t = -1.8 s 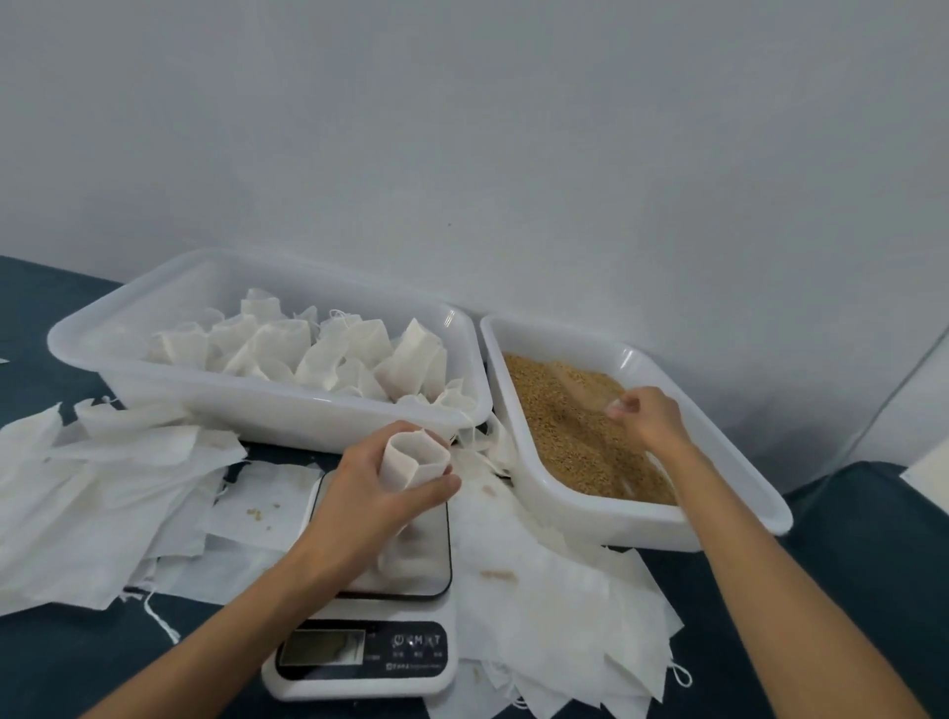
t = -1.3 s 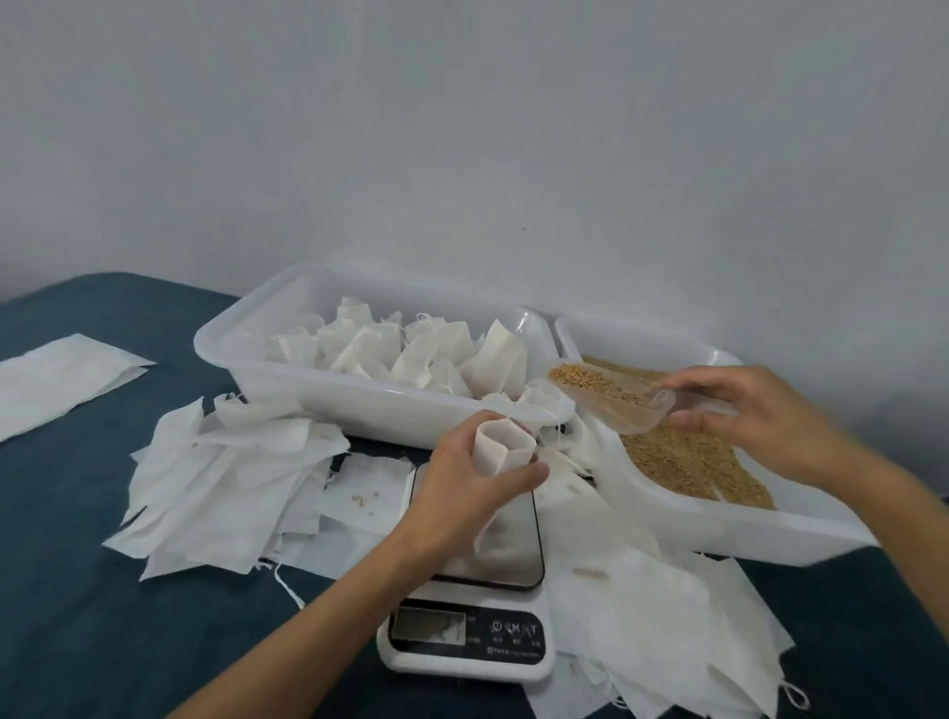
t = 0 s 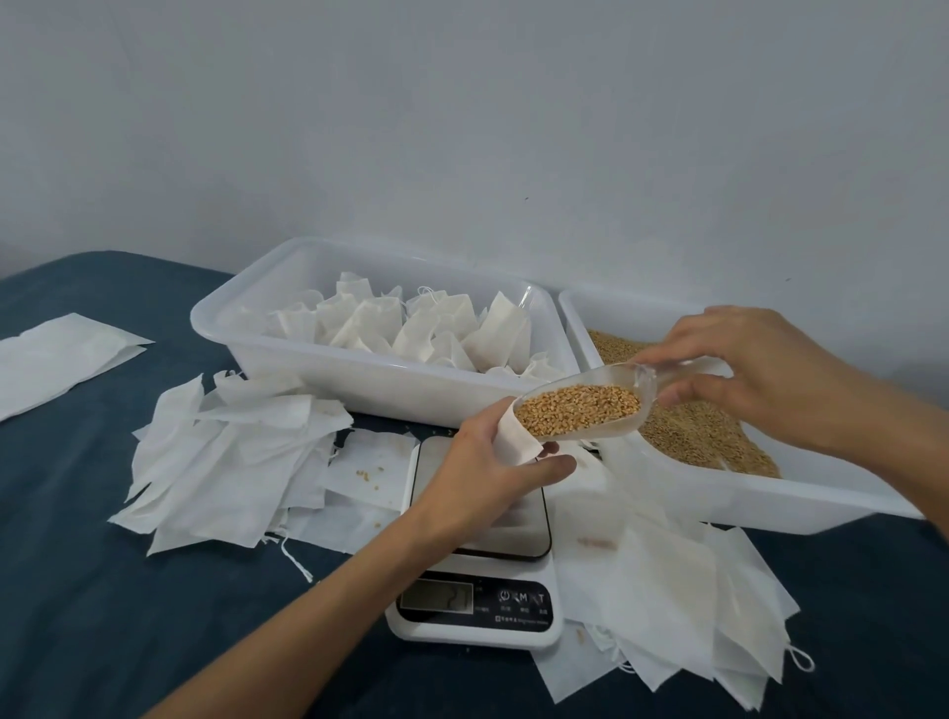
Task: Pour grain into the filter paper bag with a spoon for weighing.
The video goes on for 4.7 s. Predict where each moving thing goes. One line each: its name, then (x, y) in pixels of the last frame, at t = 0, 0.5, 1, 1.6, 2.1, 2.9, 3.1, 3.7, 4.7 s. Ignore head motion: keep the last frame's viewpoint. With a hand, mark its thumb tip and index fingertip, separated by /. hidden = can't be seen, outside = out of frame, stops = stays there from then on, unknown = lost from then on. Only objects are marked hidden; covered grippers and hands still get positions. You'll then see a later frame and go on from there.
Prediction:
clear plastic scoop: (596, 403) (592, 400) (589, 400) (590, 401) (590, 404) (591, 409) (593, 414) (664, 423) (720, 444)
white filter paper bag: (516, 442) (510, 441) (508, 441) (507, 444) (504, 446) (505, 451) (508, 452) (503, 464) (499, 334)
left hand: (572, 456)/(565, 408) (568, 449)/(566, 409) (563, 452)/(561, 415) (556, 458)/(557, 420) (553, 458)/(553, 425) (554, 449)/(555, 425) (556, 451)/(557, 431) (526, 417)/(549, 426) (502, 308)/(520, 317)
right hand: (654, 396)/(624, 364) (653, 379)/(620, 350) (654, 376)/(621, 352) (658, 379)/(626, 353) (661, 379)/(628, 354) (657, 405)/(639, 386) (666, 427)/(641, 417) (690, 446)/(703, 444) (707, 363)/(682, 360)

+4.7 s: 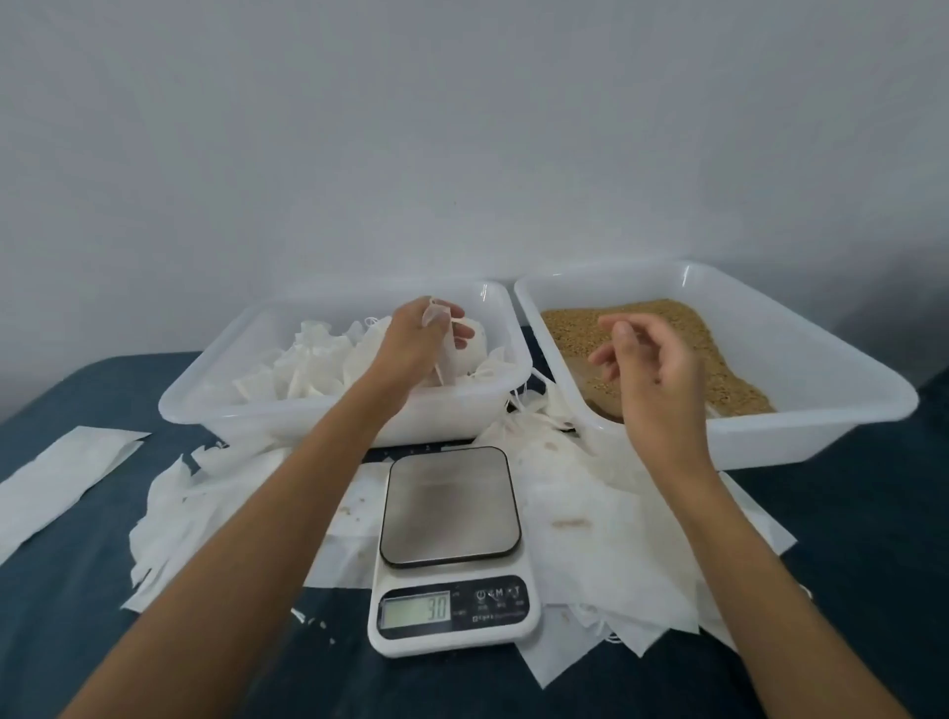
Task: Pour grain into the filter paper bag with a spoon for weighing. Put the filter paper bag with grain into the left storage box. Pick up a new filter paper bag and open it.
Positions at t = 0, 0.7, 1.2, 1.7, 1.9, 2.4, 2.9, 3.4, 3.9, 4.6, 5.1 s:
white filter paper bag: hidden (623, 527) (629, 510) (520, 448) (470, 434) (466, 431) (471, 431) (471, 425) (465, 416) (482, 411) (484, 439)
left hand: (438, 320)/(458, 323) (628, 539)/(633, 469) (635, 524)/(644, 471) (496, 416)/(504, 396) (453, 400)/(461, 396) (464, 421)/(455, 398) (474, 431)/(467, 402) (469, 437)/(470, 396) (496, 419)/(418, 357) (443, 406)/(454, 409) (498, 461)/(479, 369)
right hand: (624, 324)/(604, 327) (647, 320)/(619, 326) (648, 321)/(619, 327) (569, 346)/(563, 341) (479, 417)/(480, 385) (495, 406)/(493, 393) (474, 422)/(480, 405) (481, 413)/(491, 393) (498, 410)/(524, 385) (502, 397)/(533, 443) (487, 426)/(550, 454)

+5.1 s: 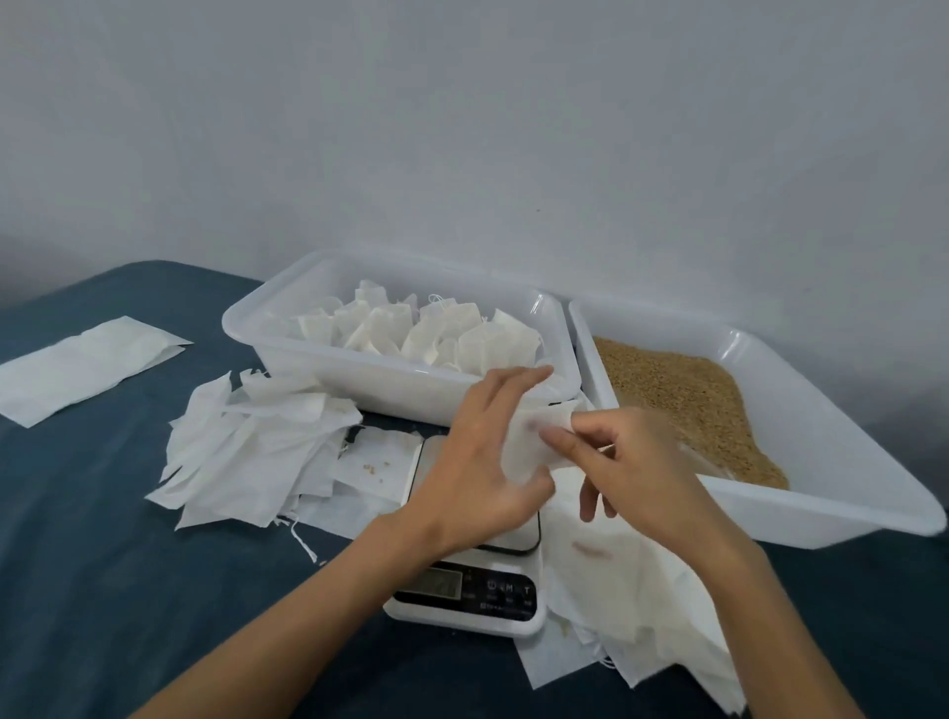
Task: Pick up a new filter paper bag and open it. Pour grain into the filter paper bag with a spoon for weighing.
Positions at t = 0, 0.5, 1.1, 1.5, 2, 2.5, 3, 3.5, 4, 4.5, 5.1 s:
clear plastic scoop: (694, 457) (694, 457) (667, 419) (700, 422) (647, 400) (679, 357) (617, 389) (591, 403) (578, 402) stops
white filter paper bag: (537, 439) (524, 429) (500, 423) (501, 426) (501, 423) (494, 416) (513, 427) (510, 433) (506, 430) (501, 428) (498, 424)
left hand: (542, 464)/(547, 372) (544, 453)/(541, 424) (533, 436)/(523, 406) (528, 440)/(522, 410) (527, 441)/(518, 411) (539, 434)/(518, 407) (556, 446)/(544, 420) stops
right hand: (545, 428)/(597, 471) (646, 312)/(604, 354) (713, 433)/(718, 438) (756, 414)/(768, 408) (659, 404)/(682, 409) (704, 378)/(710, 391) (664, 401)/(645, 384) (648, 402)/(628, 365) (642, 398)/(622, 360) (640, 389)/(621, 353) (640, 390)/(622, 359)

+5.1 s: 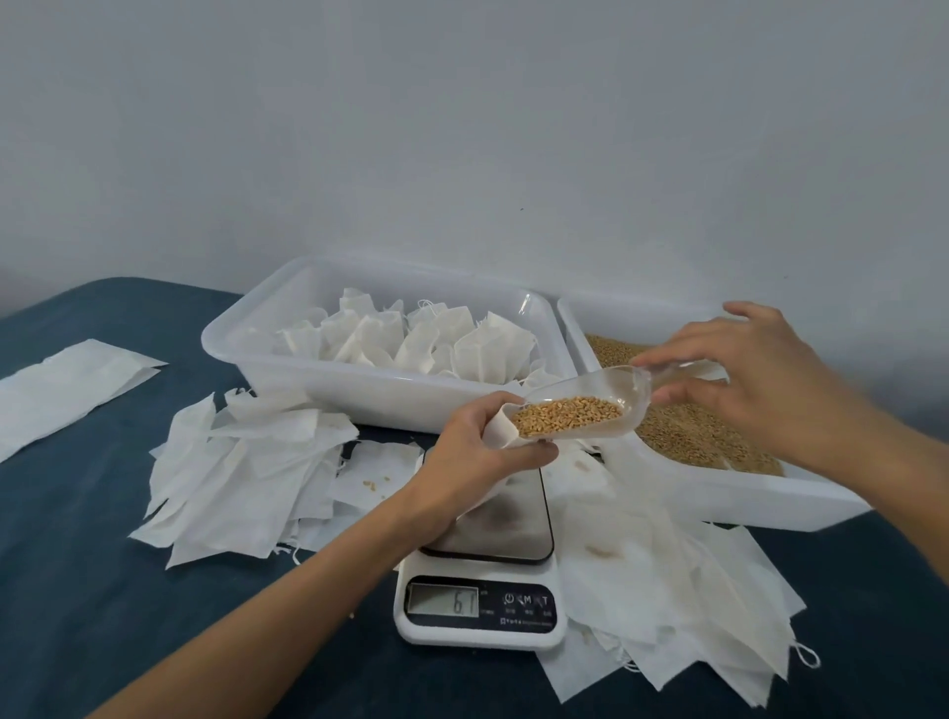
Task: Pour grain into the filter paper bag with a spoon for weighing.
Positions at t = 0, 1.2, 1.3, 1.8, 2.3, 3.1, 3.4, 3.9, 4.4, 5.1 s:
white filter paper bag: (503, 431) (504, 463) stops
left hand: (558, 448)/(547, 424) (542, 467)/(546, 422) (544, 465)/(547, 421) (543, 466)/(544, 421) (542, 464)/(543, 419) (545, 459)/(546, 417) (547, 459)/(542, 409) (541, 475)/(541, 415) (540, 470)/(544, 419) (529, 468)/(543, 427)
right hand: (647, 388)/(627, 359) (643, 380)/(621, 354) (642, 380)/(621, 352) (644, 379)/(622, 354) (641, 382)/(620, 358) (642, 384)/(620, 359) (645, 391)/(627, 365) (646, 400)/(631, 371) (650, 397)/(634, 368) (638, 423)/(626, 401)

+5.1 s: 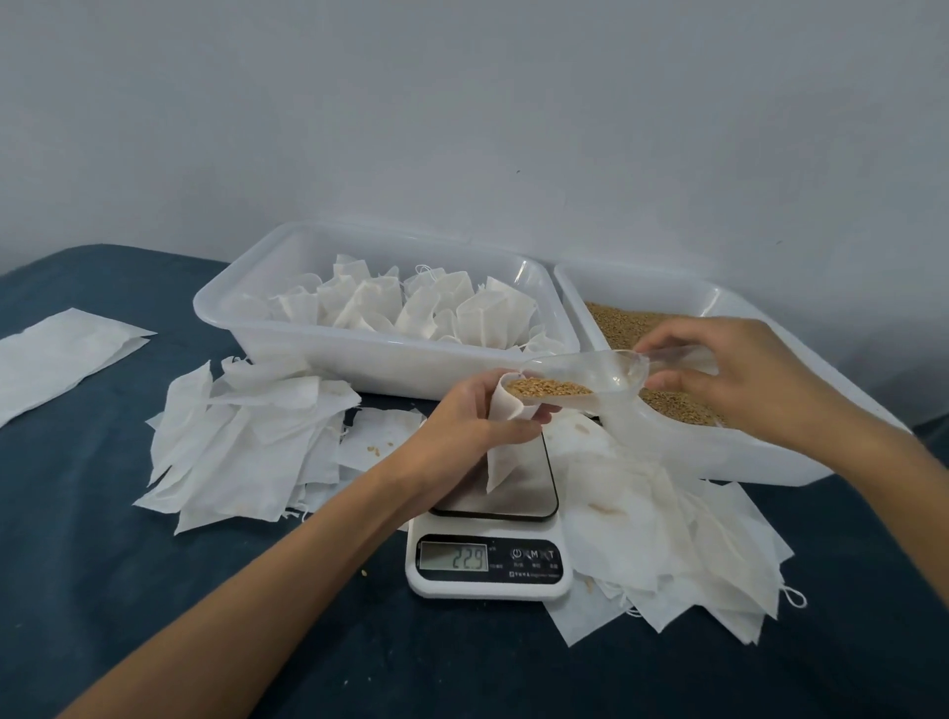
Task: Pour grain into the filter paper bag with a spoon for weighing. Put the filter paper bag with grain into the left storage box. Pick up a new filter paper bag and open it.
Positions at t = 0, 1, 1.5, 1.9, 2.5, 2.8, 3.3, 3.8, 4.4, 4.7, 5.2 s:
clear plastic scoop: (584, 379) (656, 384) (695, 395) stops
white filter paper bag: (507, 427) (494, 423) (286, 236) (280, 265) stops
white filter paper bag: hidden hidden hidden hidden (640, 551) (641, 550) (530, 382) (545, 396) (514, 359) (544, 363) (540, 374)
left hand: (535, 430)/(548, 389) (502, 367)/(534, 394) (274, 209)/(305, 217) (233, 269)/(249, 273) (640, 568)/(620, 507) (615, 533)/(596, 534) (501, 376)/(511, 374) (505, 372)/(517, 373) (480, 351)/(511, 344) (477, 359)/(456, 351) (549, 387)/(530, 399)
right hand: (642, 382)/(632, 361) (686, 363)/(687, 363) (554, 381)/(546, 392) (565, 368)/(559, 381) (657, 316)/(633, 327) (656, 318)/(630, 330) (573, 361)/(572, 335) (555, 377)/(559, 347) (566, 359)/(541, 376) (565, 372)/(574, 382) (516, 416)/(539, 410)

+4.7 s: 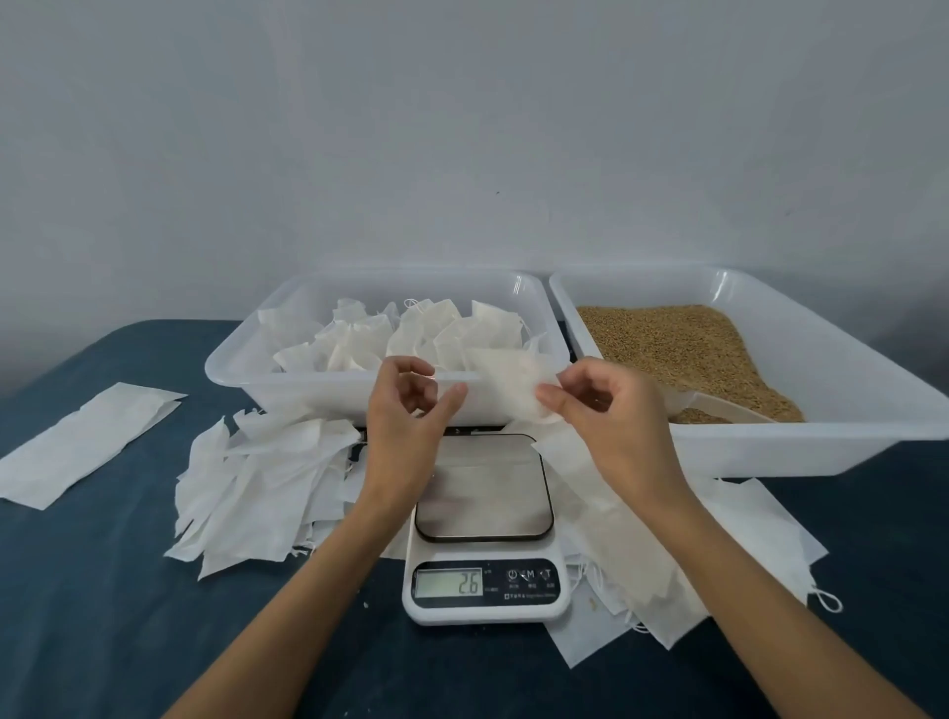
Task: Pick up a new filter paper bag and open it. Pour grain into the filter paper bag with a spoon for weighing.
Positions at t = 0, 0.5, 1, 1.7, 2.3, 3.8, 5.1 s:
clear plastic scoop: (679, 400) (679, 400) (679, 400) (679, 400) (679, 400) hidden (728, 355)
white filter paper bag: (515, 383) (511, 394) (515, 406) (511, 416) (512, 394) (517, 418) (482, 420)
left hand: (459, 385)/(436, 380) (522, 406)/(508, 419) (512, 412)/(512, 413) (498, 400)/(511, 411) (509, 425)/(509, 408) (552, 459)/(520, 368) (528, 433)/(513, 419)
right hand: (539, 388)/(547, 397) (493, 438)/(516, 429) (521, 408)/(532, 406) (507, 408)/(510, 414) (536, 395)/(546, 394) (510, 411)/(572, 437) (802, 330)/(801, 309)

